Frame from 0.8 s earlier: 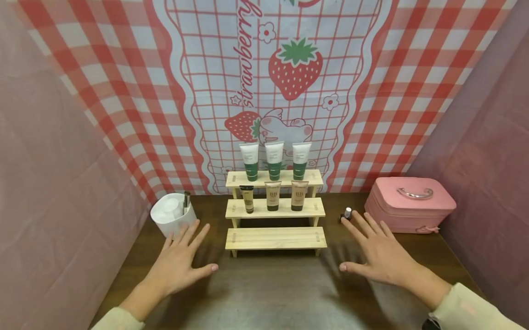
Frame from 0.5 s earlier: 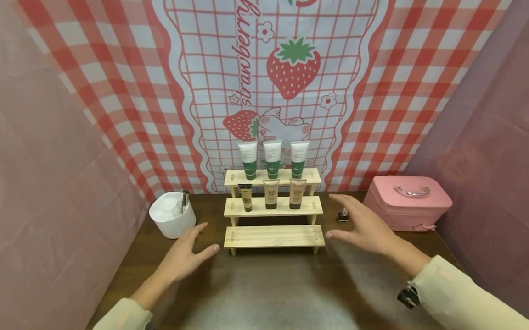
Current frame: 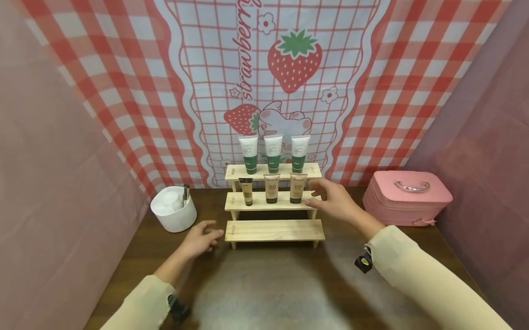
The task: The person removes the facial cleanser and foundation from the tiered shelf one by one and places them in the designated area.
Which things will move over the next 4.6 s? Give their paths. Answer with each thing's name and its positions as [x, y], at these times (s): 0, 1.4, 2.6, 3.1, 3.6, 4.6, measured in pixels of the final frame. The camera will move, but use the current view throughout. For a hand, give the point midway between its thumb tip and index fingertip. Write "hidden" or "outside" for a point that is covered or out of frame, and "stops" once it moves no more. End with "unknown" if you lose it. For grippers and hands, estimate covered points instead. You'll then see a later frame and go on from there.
beige BB cream tube with black cap: [298, 188] [302, 189] [342, 241] stops
left hand: [219, 227] [228, 233] stops
right hand: [306, 192] [304, 188] [343, 237] [342, 238] [339, 217] [275, 188]

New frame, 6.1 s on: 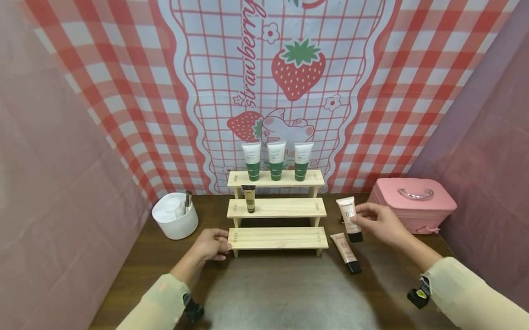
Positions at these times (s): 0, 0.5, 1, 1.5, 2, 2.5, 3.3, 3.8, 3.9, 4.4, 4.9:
beige BB cream tube with black cap: [350, 219] [367, 242] [367, 251] stops
small tan foundation tube with black ends: [250, 199] [250, 199] [250, 199] [250, 199] [250, 199] [250, 199] [250, 198] [250, 198] [253, 197] [302, 199] [369, 228]
right hand: [351, 215] [367, 241] [366, 246] [369, 247] [347, 216] [276, 199] [251, 199] [251, 198] [254, 197] [302, 200] [368, 224]

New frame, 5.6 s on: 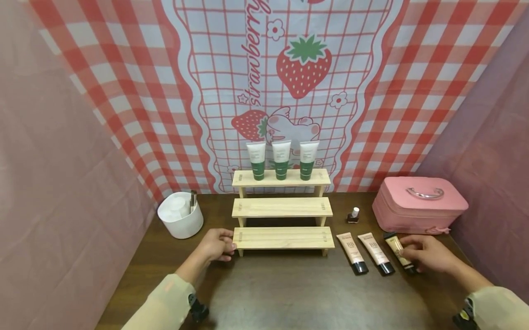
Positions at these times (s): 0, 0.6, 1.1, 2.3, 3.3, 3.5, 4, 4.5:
white and green facial cleanser tube: [308, 160] [308, 160] [308, 160] [308, 160] [307, 161] [313, 160] [354, 214] [367, 281]
right hand: [399, 248] [398, 250] [396, 234] [320, 184] [308, 162] [313, 163] [356, 216] [369, 281]

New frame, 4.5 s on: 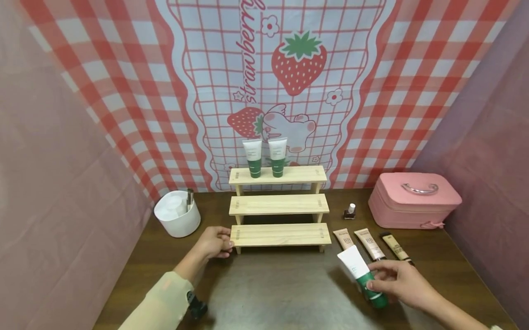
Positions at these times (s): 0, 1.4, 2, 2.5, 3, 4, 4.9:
white and green facial cleanser tube: [363, 276] [355, 296] stops
white and green facial cleanser tube: [278, 158] [278, 158] [278, 158] [278, 158] [278, 158] [310, 161] [375, 260]
right hand: [365, 276] [358, 278] [311, 176] [284, 157] [280, 157] [312, 162] [378, 256]

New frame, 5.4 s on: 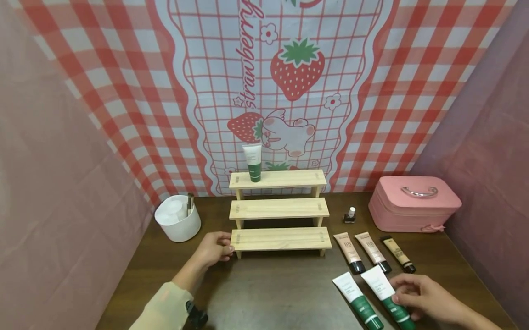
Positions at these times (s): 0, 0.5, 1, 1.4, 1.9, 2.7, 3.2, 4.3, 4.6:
white and green facial cleanser tube: [254, 162] [254, 162] [254, 162] [254, 162] [254, 162] [254, 163] [254, 163] [317, 192] [359, 218]
right hand: [389, 290] [392, 295] [392, 296] [384, 270] [312, 191] [256, 162] [257, 162] [320, 190] [360, 216]

